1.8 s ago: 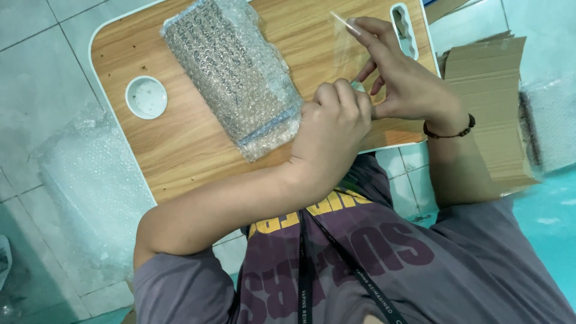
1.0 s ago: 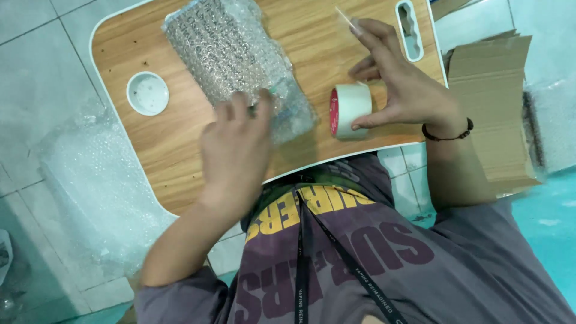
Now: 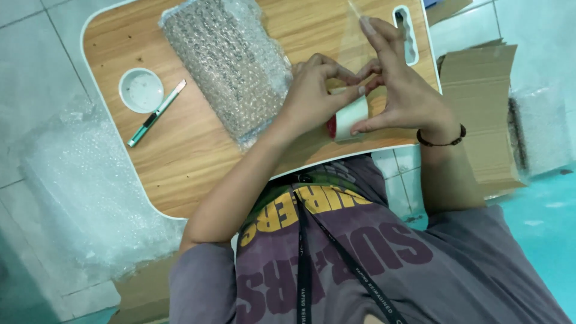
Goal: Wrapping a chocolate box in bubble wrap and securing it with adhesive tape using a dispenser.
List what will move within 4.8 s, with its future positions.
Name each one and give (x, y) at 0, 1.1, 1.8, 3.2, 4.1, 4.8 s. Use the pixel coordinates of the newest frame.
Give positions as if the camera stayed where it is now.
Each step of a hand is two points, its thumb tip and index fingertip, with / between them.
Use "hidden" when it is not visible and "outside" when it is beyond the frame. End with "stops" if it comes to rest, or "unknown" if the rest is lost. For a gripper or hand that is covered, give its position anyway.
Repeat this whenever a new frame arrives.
bubble-wrapped chocolate box: (230, 67) (230, 67) (230, 67) (230, 67) (255, 65) (259, 62)
packing tape roll with red core: (347, 114) (398, 80) (402, 77) stops
strip of clear tape: (355, 40) (398, 26) (343, 71) (276, 138) (266, 60) (264, 42)
left hand: (360, 93)/(350, 88) (382, 70)/(382, 63) (327, 110)/(284, 44) (226, 138)/(225, 133) (225, 75)/(216, 70) (236, 78)/(225, 70)
right hand: (352, 135)/(364, 23) (381, 96)/(416, 1) (357, 91)/(351, 72) (322, 132)/(321, 116) (306, 48)/(310, 24) (296, 9)/(299, 7)

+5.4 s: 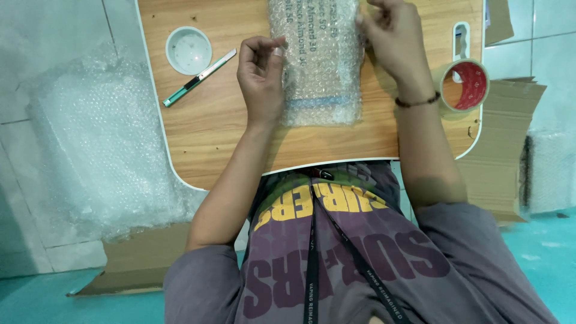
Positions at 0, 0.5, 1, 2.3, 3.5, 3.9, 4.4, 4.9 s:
strip of clear tape: (320, 38) (323, 51) (328, 93) (321, 120) (313, 122) (313, 128) (315, 131) (315, 125)
left hand: (281, 51)/(273, 45) (274, 49)/(269, 44) (334, 98)/(319, 79) (298, 121)/(297, 124) (283, 126)/(286, 130) (287, 128)/(286, 131) stops
right hand: (359, 19)/(361, 3) (373, 39)/(382, 29) (335, 101)/(341, 74) (341, 112)/(347, 99) (335, 109)/(342, 92) (338, 118)/(349, 111) (336, 118)/(342, 104) (339, 109)/(341, 99)

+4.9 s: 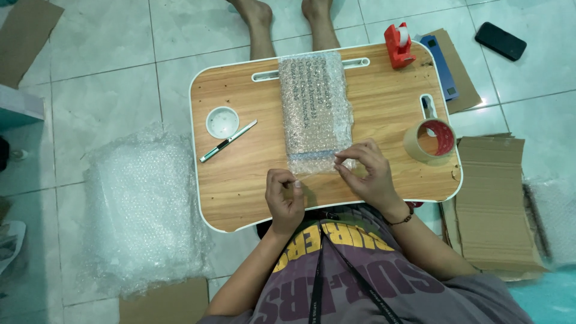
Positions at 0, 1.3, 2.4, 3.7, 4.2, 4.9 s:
bubble-wrapped chocolate box: (315, 112) (315, 112) (315, 112) (315, 112) (315, 112) (314, 131)
left hand: (297, 179)/(296, 183) (288, 178)/(292, 182) (307, 179)/(305, 181) (303, 178)/(304, 180) (303, 178)/(303, 176) (301, 172)/(293, 169)
right hand: (335, 164)/(335, 156) (352, 154)/(358, 134) (341, 175)/(341, 171) (340, 171)/(345, 170) (342, 170)/(344, 167) (340, 165)/(351, 157)

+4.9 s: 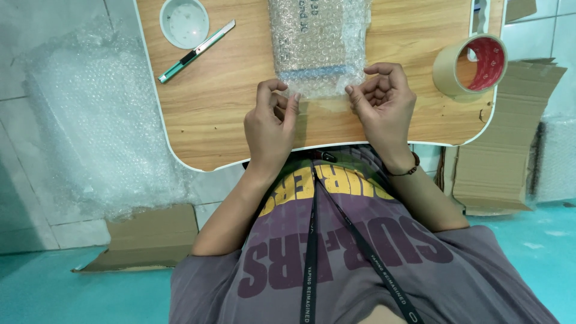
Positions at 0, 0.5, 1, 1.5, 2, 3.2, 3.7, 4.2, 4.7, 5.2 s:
bubble-wrapped chocolate box: (320, 31) (319, 30) (319, 30) (317, 28) (329, 21) (295, 22) (317, 31) (306, 37) (309, 36) (310, 34)
strip of clear tape: (322, 103) (321, 101) (321, 100) (325, 103) (337, 109) (318, 98) (324, 101) (323, 103) stops
left hand: (295, 94)/(284, 90) (297, 95)/(283, 86) (296, 94)/(277, 80) (290, 81)/(268, 87) (292, 86)/(273, 80) (260, 26)/(245, 13) (263, 21)/(265, 8) (277, 95)/(295, 84) (274, 94)/(285, 80) (282, 92)/(286, 86)
right hand: (348, 85)/(365, 74) (345, 84)/(363, 72) (342, 85)/(363, 72) (358, 71)/(375, 44) (370, 47)/(373, 51) (342, 24)/outside (350, 36)/(353, 10) (361, 90)/(364, 77) (352, 82)/(349, 78) (351, 84)/(355, 81)

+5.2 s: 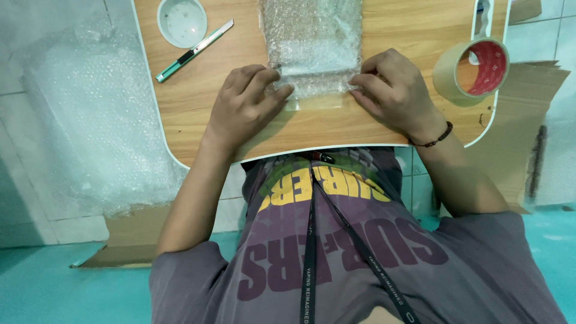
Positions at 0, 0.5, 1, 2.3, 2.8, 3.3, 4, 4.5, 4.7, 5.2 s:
bubble-wrapped chocolate box: (311, 32) (311, 20) (312, 0) (315, 27) stops
strip of clear tape: (320, 102) (317, 64) (318, 54) (326, 91) (328, 91) (327, 88) (327, 87) (327, 83) stops
left hand: (283, 91)/(287, 84) (280, 70)/(281, 61) (292, 56)/(285, 53) (302, 95)/(298, 98) (309, 93)/(300, 93) (307, 92)/(299, 92) (309, 91)/(300, 91) (308, 89)/(300, 90) stops
right hand: (353, 85)/(357, 81) (350, 88)/(347, 58) (345, 61)/(345, 53) (350, 95)/(355, 91) (343, 93)/(349, 89) (345, 91)/(350, 84) (344, 90)/(351, 84) (344, 87)/(351, 83) stops

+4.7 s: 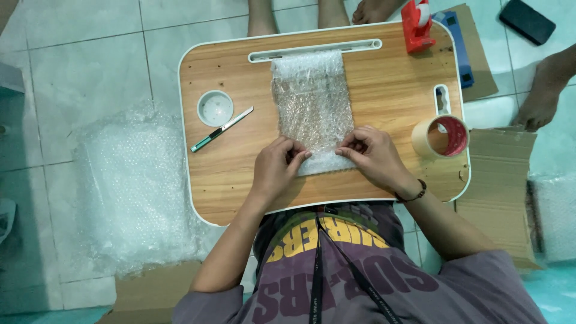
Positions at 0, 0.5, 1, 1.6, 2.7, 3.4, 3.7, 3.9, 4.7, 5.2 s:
bubble-wrapped chocolate box: (312, 112) (312, 111) (312, 111) (309, 110) (310, 110) (307, 107) (307, 107) (307, 107) (313, 107) (356, 92)
left hand: (309, 156)/(303, 156) (308, 153)/(302, 155) (306, 151)/(301, 153) (307, 150)/(301, 152) (309, 147)/(276, 128) (318, 177)/(321, 146) (306, 175)/(296, 141) (301, 173)/(285, 142) (287, 166)/(289, 158) (336, 148)/(342, 123)
right hand: (338, 153)/(343, 150) (336, 152)/(342, 149) (337, 149)/(341, 147) (333, 145)/(340, 142) (330, 145)/(354, 104) (335, 162)/(327, 148) (341, 164)/(330, 144) (341, 161)/(337, 143) (331, 162)/(331, 142) (320, 168)/(334, 168)

